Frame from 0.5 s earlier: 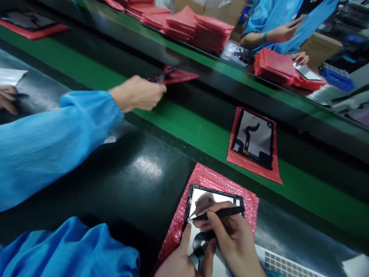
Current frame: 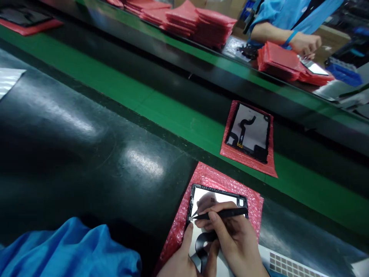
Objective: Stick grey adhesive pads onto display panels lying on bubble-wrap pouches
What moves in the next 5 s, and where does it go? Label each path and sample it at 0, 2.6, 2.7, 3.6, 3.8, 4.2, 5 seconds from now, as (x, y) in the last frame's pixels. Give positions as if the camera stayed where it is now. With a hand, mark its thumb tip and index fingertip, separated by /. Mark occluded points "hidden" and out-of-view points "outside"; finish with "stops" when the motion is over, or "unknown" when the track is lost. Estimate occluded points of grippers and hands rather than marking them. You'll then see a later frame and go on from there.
black tweezers: (221, 214) outside outside outside outside outside (296, 266)
display panel on red bubble-wrap pouch: (250, 133) (207, 115) (206, 116) (198, 248) (199, 249) (203, 254) (205, 244)
small grey adhesive pad: hidden hidden hidden hidden outside outside (252, 256)
right hand: (209, 212)/(207, 213) outside/(300, 273) outside/(302, 275) outside outside outside (290, 259)/(279, 254)

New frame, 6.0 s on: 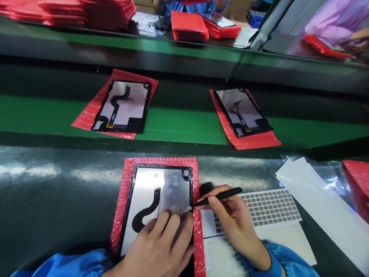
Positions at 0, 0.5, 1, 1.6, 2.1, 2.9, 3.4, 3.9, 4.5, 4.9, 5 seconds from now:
black tweezers: (219, 197) (219, 197) (219, 197) (258, 246) (241, 274) (240, 262) (169, 194) (157, 182) (159, 181) stops
display panel on red bubble-wrap pouch: (157, 218) (157, 218) (157, 218) (157, 218) (157, 218) (157, 218) (157, 218) (157, 218) (157, 218) (157, 218) (160, 201)
small grey adhesive pad: hidden hidden hidden hidden hidden (209, 275) (135, 206) (130, 193) (131, 193) hidden hidden
left hand: (188, 240)/(191, 214) (189, 240)/(191, 215) (187, 240)/(190, 209) (188, 236)/(190, 206) outside outside (159, 239)/(167, 213) (163, 229)/(168, 217) (158, 225)/(163, 214) (159, 226)/(166, 211) (158, 238)/(160, 213)
right hand: (209, 195)/(208, 197) (210, 197)/(208, 196) (209, 198)/(208, 197) (245, 243)/(242, 236) (230, 276)/(226, 266) (233, 259)/(230, 261) (156, 193)/(161, 192) (144, 182)/(152, 182) (145, 182)/(152, 183) (146, 178)/(153, 179) (147, 178)/(153, 180)

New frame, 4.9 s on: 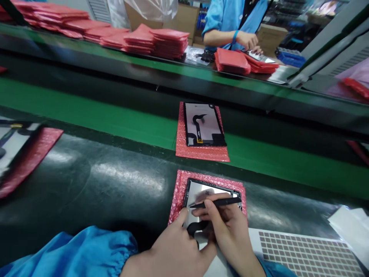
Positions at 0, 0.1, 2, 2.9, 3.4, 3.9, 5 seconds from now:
black tweezers: (216, 202) (219, 203) (346, 272) (332, 258) (302, 247) (295, 241) (280, 238)
display panel on red bubble-wrap pouch: (211, 222) (212, 223) (119, 106) stops
display panel on red bubble-wrap pouch: (204, 125) (204, 125) (169, 121) (205, 251) (209, 249) (212, 247) (212, 247)
left hand: (206, 250)/(212, 235) (206, 263)/(206, 236) (158, 120)/(153, 121) (194, 267)/(165, 209) unknown
right hand: (205, 198)/(206, 200) (211, 200)/(210, 201) (339, 263)/(316, 254) (327, 255)/(305, 239) (295, 245)/(283, 237) (289, 237)/(279, 232) (273, 233)/(266, 230)

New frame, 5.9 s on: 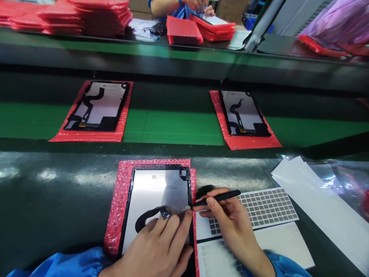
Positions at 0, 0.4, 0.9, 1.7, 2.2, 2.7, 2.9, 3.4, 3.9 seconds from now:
black tweezers: (217, 198) (219, 198) (247, 249) outside outside (219, 234) (171, 200) (154, 184) (154, 183)
small grey adhesive pad: hidden hidden hidden hidden hidden hidden (138, 213) (129, 196) (130, 195)
left hand: (183, 240)/(190, 212) (182, 240)/(190, 209) (189, 261)/(195, 226) outside outside unknown
right hand: (208, 197)/(207, 195) (211, 196)/(210, 194) (235, 249)/(230, 240) outside/(220, 276) outside/(223, 274) (203, 232)/(206, 230) (160, 200)/(166, 196) (141, 185)/(151, 184) (143, 184)/(150, 184)

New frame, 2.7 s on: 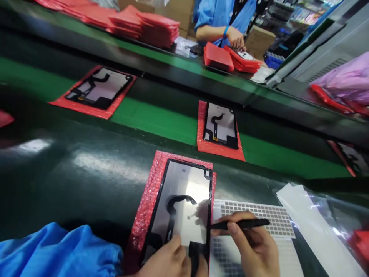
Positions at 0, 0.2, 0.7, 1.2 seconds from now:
black tweezers: (240, 225) (205, 191) (189, 176) (188, 176)
small grey adhesive pad: hidden (176, 195) (164, 181) (164, 181)
right hand: (227, 221)/(227, 221) (197, 189)/(199, 188) (179, 174)/(183, 176) (179, 174)/(182, 176)

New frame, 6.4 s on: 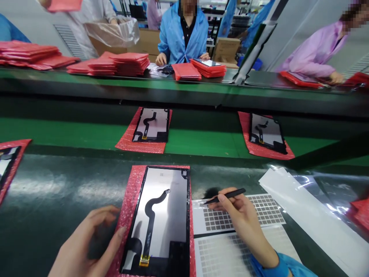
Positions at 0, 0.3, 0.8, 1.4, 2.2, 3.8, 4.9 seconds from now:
black tweezers: (225, 196) (209, 191) (208, 191) (211, 190) (231, 248) (197, 192) (163, 178)
display panel on red bubble-wrap pouch: (159, 221) (160, 213) stops
small grey adhesive pad: (202, 205) (187, 199) (187, 201) (186, 200) (185, 200) hidden hidden
small grey adhesive pad: hidden hidden hidden hidden hidden (170, 200) (142, 185)
left hand: (126, 235)/(118, 224) (183, 237)/(192, 217) (181, 232)/(189, 207) (182, 230)/(189, 202) outside unknown
right hand: (217, 192)/(218, 194) (203, 188)/(204, 188) (200, 189)/(202, 190) (204, 186)/(205, 187) (220, 250)/(216, 241) (189, 190)/(193, 192) (154, 178)/(158, 180)

